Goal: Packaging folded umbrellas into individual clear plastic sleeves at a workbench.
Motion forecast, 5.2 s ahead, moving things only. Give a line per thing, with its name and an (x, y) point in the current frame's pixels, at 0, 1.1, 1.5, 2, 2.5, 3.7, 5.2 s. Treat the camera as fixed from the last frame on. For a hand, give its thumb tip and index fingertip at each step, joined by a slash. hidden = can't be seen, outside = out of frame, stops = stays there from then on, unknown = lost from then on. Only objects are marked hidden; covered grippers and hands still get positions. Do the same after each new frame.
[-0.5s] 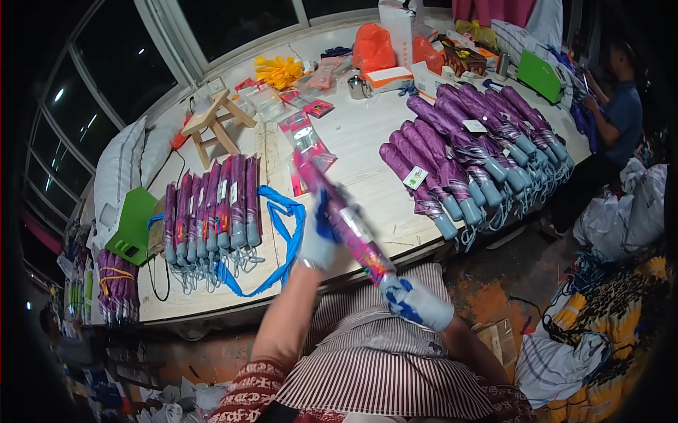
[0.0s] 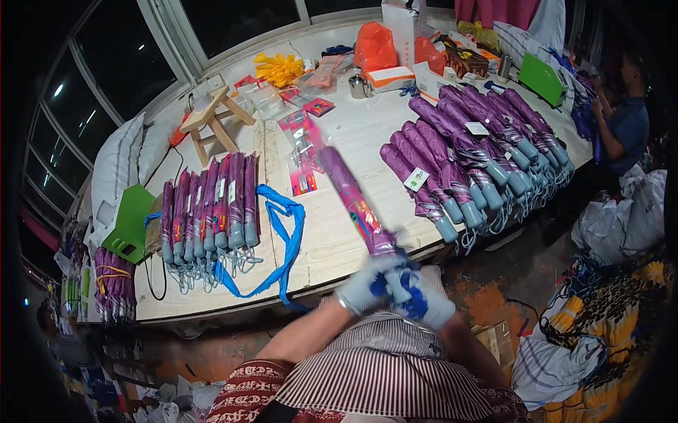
purple folded umbrella in clear printed sleeve: (361, 211) (356, 212) (336, 211) (342, 221) (296, 210) (185, 217) hidden
purple folded umbrella with white tag and grey-blue handle: (416, 187) (416, 187) (416, 187) (416, 187) (416, 187) (420, 186) (392, 249)
left hand: (386, 249)/(392, 227) (396, 275)/(403, 250) (371, 250)/(378, 232) (368, 251)/(378, 233) (336, 226)/(335, 223) (191, 219)/(178, 211) (371, 184)/(376, 195)
right hand: (387, 293)/(388, 297) (385, 286)/(382, 281) (383, 288)/(378, 286) (380, 289)/(382, 291) (377, 243)/(373, 224) (435, 223)/(449, 205) (429, 282)/(432, 253)

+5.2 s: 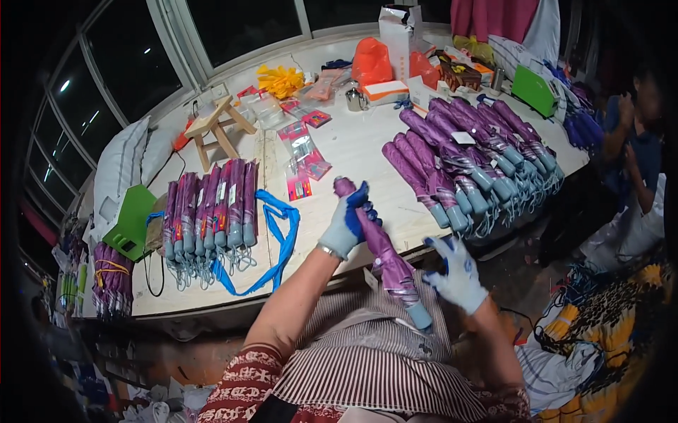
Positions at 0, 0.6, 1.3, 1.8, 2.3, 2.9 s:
purple folded umbrella with white tag and grey-blue handle: (382, 251) (372, 265) (381, 231) (382, 228) (381, 232) (395, 277)
clear plastic sleeve with pink printed ends: (298, 178) (298, 178) (298, 178) (294, 170) (324, 189) (370, 239)
left hand: (363, 188)/(367, 199) (356, 210)/(361, 222) (320, 184)/(312, 192) (314, 177)/(302, 176) (335, 229)/(332, 230) (347, 275)/(358, 276)
right hand: (417, 281)/(420, 253) (388, 267)/(387, 265) (380, 234)/(376, 242) (390, 231)/(387, 240) (391, 234)/(387, 244) (407, 279)/(411, 282)

